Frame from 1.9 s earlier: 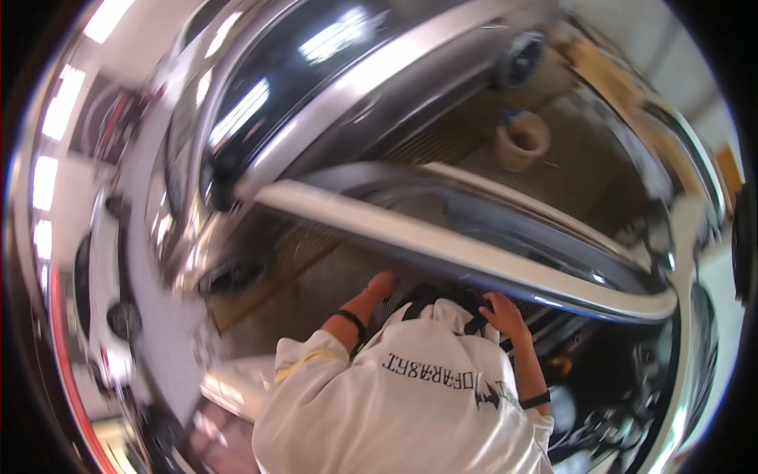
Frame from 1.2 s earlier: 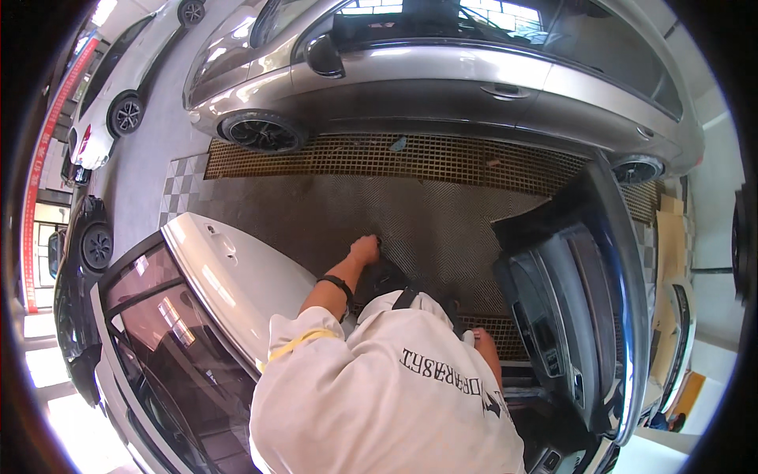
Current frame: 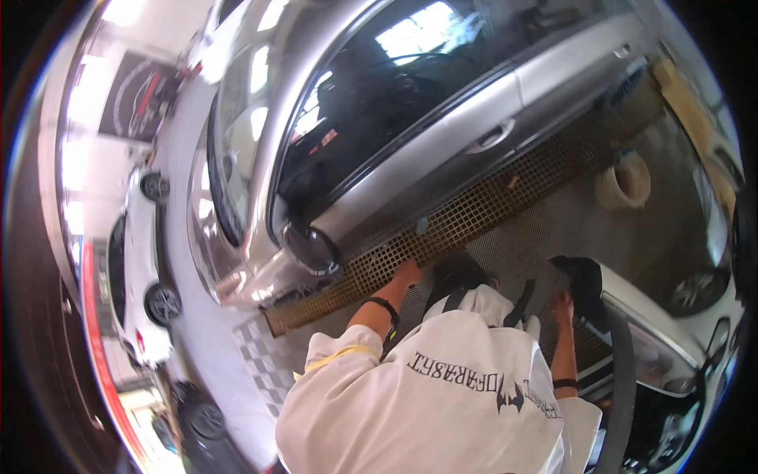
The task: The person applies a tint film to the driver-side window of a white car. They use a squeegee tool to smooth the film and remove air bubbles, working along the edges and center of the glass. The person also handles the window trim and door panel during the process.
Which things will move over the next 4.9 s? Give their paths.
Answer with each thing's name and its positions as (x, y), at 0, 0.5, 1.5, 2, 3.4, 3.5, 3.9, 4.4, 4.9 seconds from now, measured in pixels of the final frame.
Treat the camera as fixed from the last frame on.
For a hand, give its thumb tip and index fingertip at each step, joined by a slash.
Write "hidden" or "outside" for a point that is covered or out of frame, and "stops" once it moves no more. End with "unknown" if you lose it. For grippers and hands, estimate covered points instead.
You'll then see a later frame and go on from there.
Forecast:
small flat squeegee card: hidden (494, 169) (554, 112) (660, 207) (611, 393) (611, 393) (611, 397) (594, 407) (590, 368)
left hand: (417, 274)/(409, 269) (502, 171)/(500, 168) (557, 115)/(555, 114) (656, 206)/(656, 207) (613, 336)/(631, 384) (613, 336)/(631, 384) (612, 336)/(631, 383) (611, 338)/(632, 388) (604, 402)/(608, 411)
right hand: (550, 298)/(551, 293) (503, 327)/(504, 331) (546, 246)/(544, 250) (565, 239)/(561, 246) (602, 383)/(609, 398) (602, 384)/(609, 398) (600, 385)/(613, 401) (594, 385)/(594, 406) (594, 355)/(585, 364)

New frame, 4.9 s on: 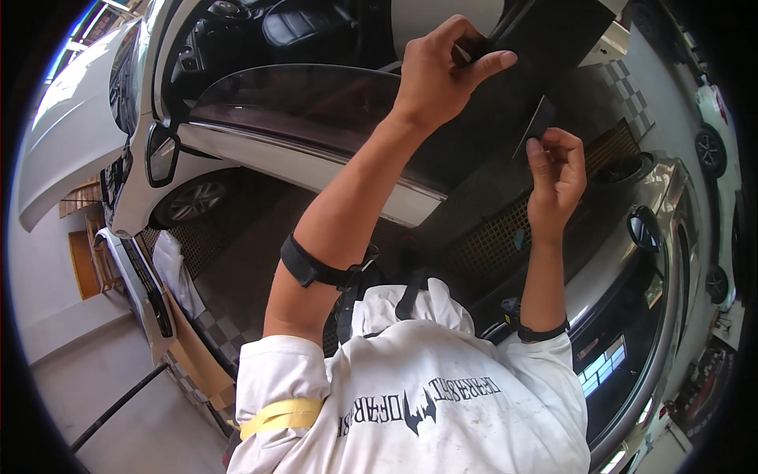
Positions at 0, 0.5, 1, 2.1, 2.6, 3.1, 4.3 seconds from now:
small flat squeegee card: (535, 127) (527, 103) (503, 231) hidden hidden hidden hidden
white car front door with tinted window: (308, 154) (308, 150) (290, 143) (278, 147) stops
left hand: (514, 73)/(476, 53) (478, 106)/(490, 58) (488, 118)/(488, 56) (293, 285)/(289, 287) (301, 289)/(300, 288) (245, 250)/(244, 250) (160, 145)/(147, 128)
right hand: (533, 142)/(543, 134) (520, 121)/(535, 120) (499, 231)/(504, 236) (449, 280)/(453, 280) (404, 233)/(409, 229) (350, 199)/(357, 196) (275, 251)/(278, 251)

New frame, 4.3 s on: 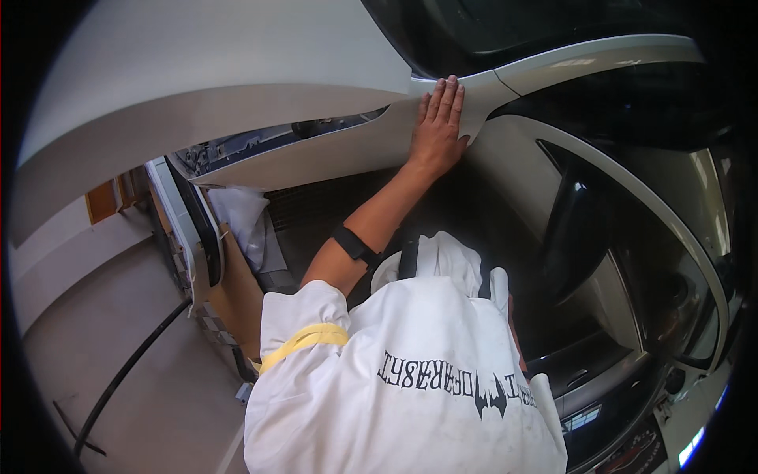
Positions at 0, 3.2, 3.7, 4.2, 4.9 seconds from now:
small flat squeegee card: hidden (455, 146) (484, 139) (481, 152) (499, 280)
right hand: (495, 293)/(495, 293) (471, 155)/(473, 145) (488, 144)/(491, 138) (494, 166)/(500, 159) (494, 275)/(504, 276)

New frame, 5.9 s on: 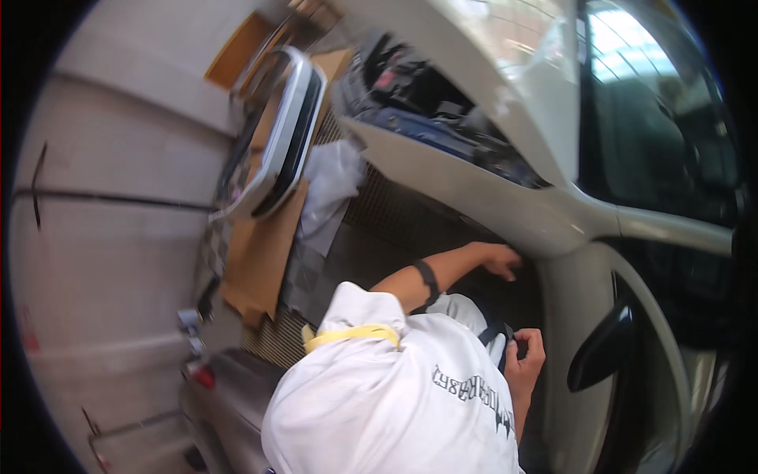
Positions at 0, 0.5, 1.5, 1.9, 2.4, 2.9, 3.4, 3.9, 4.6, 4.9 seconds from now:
small flat squeegee card: (512, 339) (327, 248) (241, 110) (255, 62) (305, 1) outside outside outside outside outside
left hand: (505, 273)/(510, 258) (311, 274)/(306, 275) (280, 186)/(281, 190) (260, 111)/(259, 112) (291, 73)/(292, 76) (340, 4)/(339, 6) outside outside outside outside
right hand: (508, 338)/(511, 336) (331, 249)/(326, 243) (247, 107)/(246, 104) (259, 61)/(258, 58) (308, 2)/outside outside outside outside outside outside

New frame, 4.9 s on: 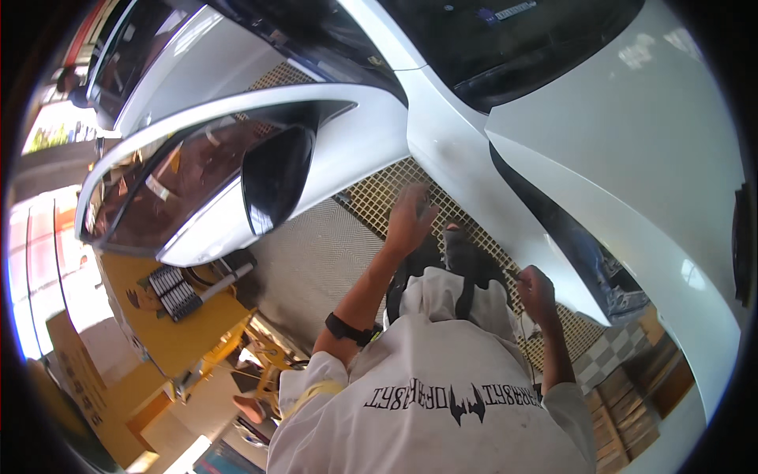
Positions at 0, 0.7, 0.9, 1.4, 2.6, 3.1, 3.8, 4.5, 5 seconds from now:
small flat squeegee card: (513, 276) (476, 339) (478, 338) (483, 335) (446, 312) (459, 320) (513, 297) (492, 290) hidden
left hand: (437, 211)/(425, 187) (467, 153)/(404, 110) (467, 157)/(405, 119) (467, 152)/(409, 109) (457, 116)/(478, 114) (483, 118)/(489, 115) (473, 117)/(482, 112) (477, 126)/(491, 130) (485, 132)/(497, 133)
right hand: (522, 281)/(525, 278) (477, 344)/(480, 344) (478, 358)/(481, 357) (482, 338)/(486, 337) (440, 316)/(442, 316) (455, 324)/(456, 323) (514, 296)/(515, 296) (488, 293)/(490, 294) (490, 288)/(492, 289)

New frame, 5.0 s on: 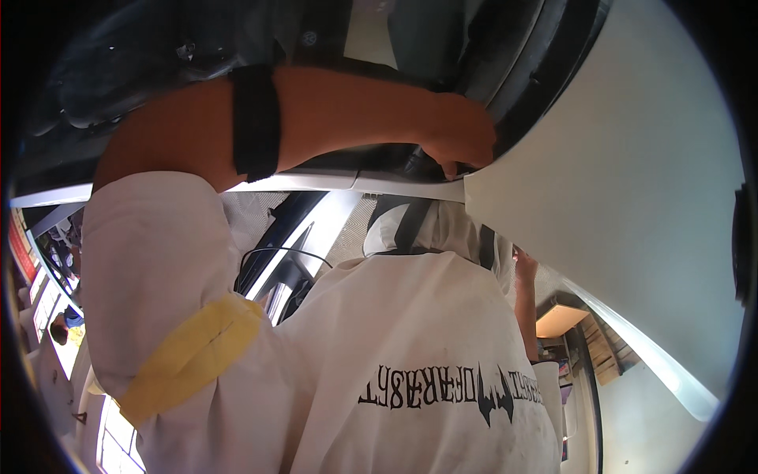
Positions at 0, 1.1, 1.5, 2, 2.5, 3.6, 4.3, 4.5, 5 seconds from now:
left hand: (453, 175)/(467, 159) (457, 171)/(453, 153) (460, 170)/(458, 155) (464, 168)/(455, 154) (460, 166)/(455, 152) (414, 198)/(451, 173) (420, 198)/(443, 177) (425, 193)/(440, 178) (445, 174)/(437, 173)
right hand: (516, 242)/(518, 239) (506, 249)/(507, 247) (509, 242)/(508, 242) (504, 241)/(503, 241) (505, 244)/(505, 243) (502, 251)/(503, 247) (509, 254)/(507, 250) (509, 254)/(507, 251) (504, 245)/(503, 245)

